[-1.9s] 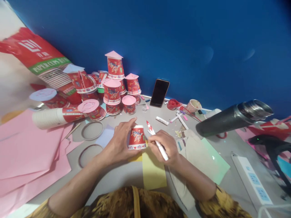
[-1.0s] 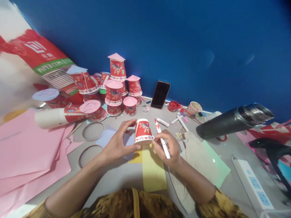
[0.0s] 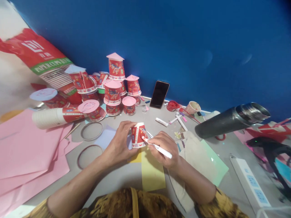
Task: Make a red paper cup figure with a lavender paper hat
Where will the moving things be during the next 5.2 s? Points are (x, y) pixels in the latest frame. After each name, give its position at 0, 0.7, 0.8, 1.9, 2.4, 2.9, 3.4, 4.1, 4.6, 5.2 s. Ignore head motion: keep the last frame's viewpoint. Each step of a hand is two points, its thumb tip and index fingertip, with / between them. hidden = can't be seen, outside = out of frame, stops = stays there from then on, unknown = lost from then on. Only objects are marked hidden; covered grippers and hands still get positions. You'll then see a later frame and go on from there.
white marker with red tip: (158, 148) (156, 150) (160, 146) (166, 145) (167, 136) (164, 139) (165, 139) (161, 141) (160, 144) (163, 144)
left hand: (138, 143)/(139, 125) (137, 143)/(139, 125) (137, 142)/(138, 125) (137, 141)/(136, 122) (137, 140)/(136, 121) (141, 146)/(133, 117) (136, 141)/(135, 121) (135, 143)/(140, 125) (137, 143)/(139, 125) (137, 142)/(138, 125)
right hand: (150, 145)/(147, 144) (149, 147)/(147, 147) (152, 143)/(150, 145) (159, 142)/(157, 144) (160, 136)/(158, 134) (157, 139)/(156, 140) (161, 141)/(155, 133) (155, 139)/(153, 139) (154, 142)/(152, 144) (158, 140)/(156, 144)

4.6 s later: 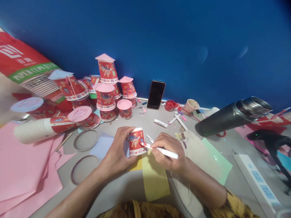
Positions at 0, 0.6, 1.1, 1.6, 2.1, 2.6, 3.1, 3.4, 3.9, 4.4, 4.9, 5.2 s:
red paper cup: (136, 142) (136, 141) (135, 144) (136, 147) (135, 144) (137, 146) (135, 139) (132, 135) (135, 133) (134, 137) (133, 134) (134, 135)
white marker with red tip: (161, 150) (164, 150) (158, 157) (156, 158) (157, 156) (157, 155) (162, 128) (165, 127) (162, 126) (167, 125) (160, 131) (159, 132)
left hand: (136, 149)/(136, 130) (136, 149)/(135, 130) (141, 152)/(137, 131) (143, 156)/(138, 131) (142, 154)/(138, 131) (142, 154)/(138, 132) (139, 147)/(132, 124) (136, 141)/(128, 123) (139, 142)/(130, 124) (132, 137)/(134, 126) (116, 125)/(140, 133) (121, 126)/(142, 136)
right hand: (154, 148)/(152, 151) (158, 146)/(156, 151) (150, 156)/(149, 160) (150, 155)/(149, 162) (150, 155)/(148, 159) (149, 154)/(149, 159) (160, 127)/(160, 127) (166, 123)/(164, 126) (162, 127)/(160, 124) (167, 123)/(164, 121) (154, 136)/(153, 131) (154, 137)/(152, 132)

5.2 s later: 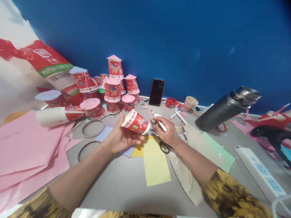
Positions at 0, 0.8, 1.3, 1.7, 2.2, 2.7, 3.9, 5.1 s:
red paper cup: (136, 123) (143, 125) (143, 126) (145, 127) (144, 129) (143, 127) (143, 127) (141, 136)
left hand: (125, 114)/(143, 123) (144, 139)/(142, 114) (144, 139)/(140, 110) (143, 138)/(142, 115) (143, 140)/(142, 112) (142, 139)/(142, 115) (136, 131)/(136, 113) (140, 127)/(147, 139)
right hand: (154, 126)/(153, 121) (147, 143)/(151, 114) (146, 137)/(151, 115) (146, 141)/(152, 115) (145, 141)/(149, 116) (145, 146)/(151, 114) (147, 145)/(152, 114) (150, 146)/(147, 120)

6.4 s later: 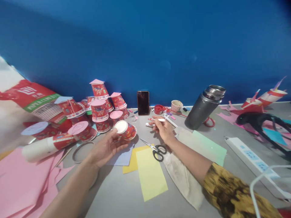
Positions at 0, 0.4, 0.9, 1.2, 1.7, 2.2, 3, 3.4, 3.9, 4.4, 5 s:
red paper cup: (126, 130) (139, 124) (136, 127) stops
white marker with red tip: (157, 120) (159, 119) (173, 112) (171, 120) (168, 123) stops
black-handled scissors: (154, 148) (154, 148) (154, 148) (154, 148) (154, 148) (154, 148) (154, 149) (154, 153) (162, 138) (163, 139) (167, 149)
lavender paper sheet: (119, 156) (119, 156) (119, 156) (119, 156) (119, 156) (119, 156) (117, 152) (118, 148) (138, 165) (143, 165) (141, 165)
left hand: (119, 128)/(126, 129) (137, 120)/(136, 126) (137, 124)/(132, 126) (132, 132)/(128, 128) (100, 135)/(97, 132) (75, 161)/(76, 158) (113, 165)/(116, 164) (111, 158)/(115, 161) (139, 179)/(140, 178) (140, 155)/(140, 149) (136, 150)/(136, 153)
right hand: (155, 118)/(152, 118) (158, 117)/(155, 118) (171, 113)/(171, 111) (172, 122)/(170, 120) (169, 126)/(170, 125) (169, 125)/(171, 124) (160, 143)/(162, 143) (156, 159)/(161, 155) (164, 144)/(163, 142) (169, 149)/(168, 140) (176, 156)/(173, 147)

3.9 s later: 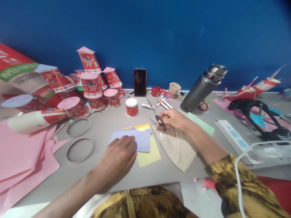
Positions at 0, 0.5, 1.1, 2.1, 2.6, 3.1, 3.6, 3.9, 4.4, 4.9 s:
black-handled scissors: (157, 116) (157, 118) (160, 127) (161, 116) (162, 118) (163, 121) (160, 121) (161, 120) (162, 119) (162, 117)
lavender paper sheet: (133, 140) (137, 140) (136, 141) (136, 138) (139, 134) (137, 142) stops
thin tape ring: (80, 151) (80, 151) (80, 151) (80, 151) (80, 151) (82, 150) (83, 149) (138, 134) stops
left hand: (134, 150)/(134, 150) (135, 131)/(135, 126) (131, 126)/(131, 130) (129, 132)/(128, 127) (155, 154)/(147, 131) (95, 141)/(94, 136) (92, 150)/(79, 136) (140, 141)/(136, 121) (141, 141)/(137, 123) (127, 156)/(131, 151)
right hand: (158, 122)/(158, 120) (163, 127)/(163, 119) (168, 133)/(167, 126) (163, 121)/(163, 118) (163, 122)/(163, 118) (165, 122)/(165, 120) (164, 124)/(164, 124) (165, 123)/(166, 122) (167, 123)/(166, 123) (167, 120)/(166, 121)

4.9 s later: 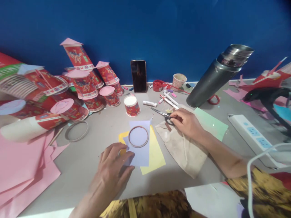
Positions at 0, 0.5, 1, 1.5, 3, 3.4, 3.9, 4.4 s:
lavender paper sheet: (138, 144) (139, 142) (143, 155) (144, 154) (145, 153) (145, 153) (145, 152) (148, 150)
thin tape ring: (139, 137) (139, 135) (143, 138) (144, 141) (147, 138) stops
left hand: (129, 162)/(133, 156) (131, 160)/(138, 163) (135, 178)/(140, 180) (140, 158)/(146, 154) (141, 148)/(145, 145) (142, 147)/(144, 145) (138, 154)/(143, 153) (143, 156)/(150, 153)
right hand: (172, 119)/(171, 120) (148, 139)/(151, 141) (152, 144)/(156, 148) (152, 142)/(154, 140) (157, 133)/(156, 131) stops

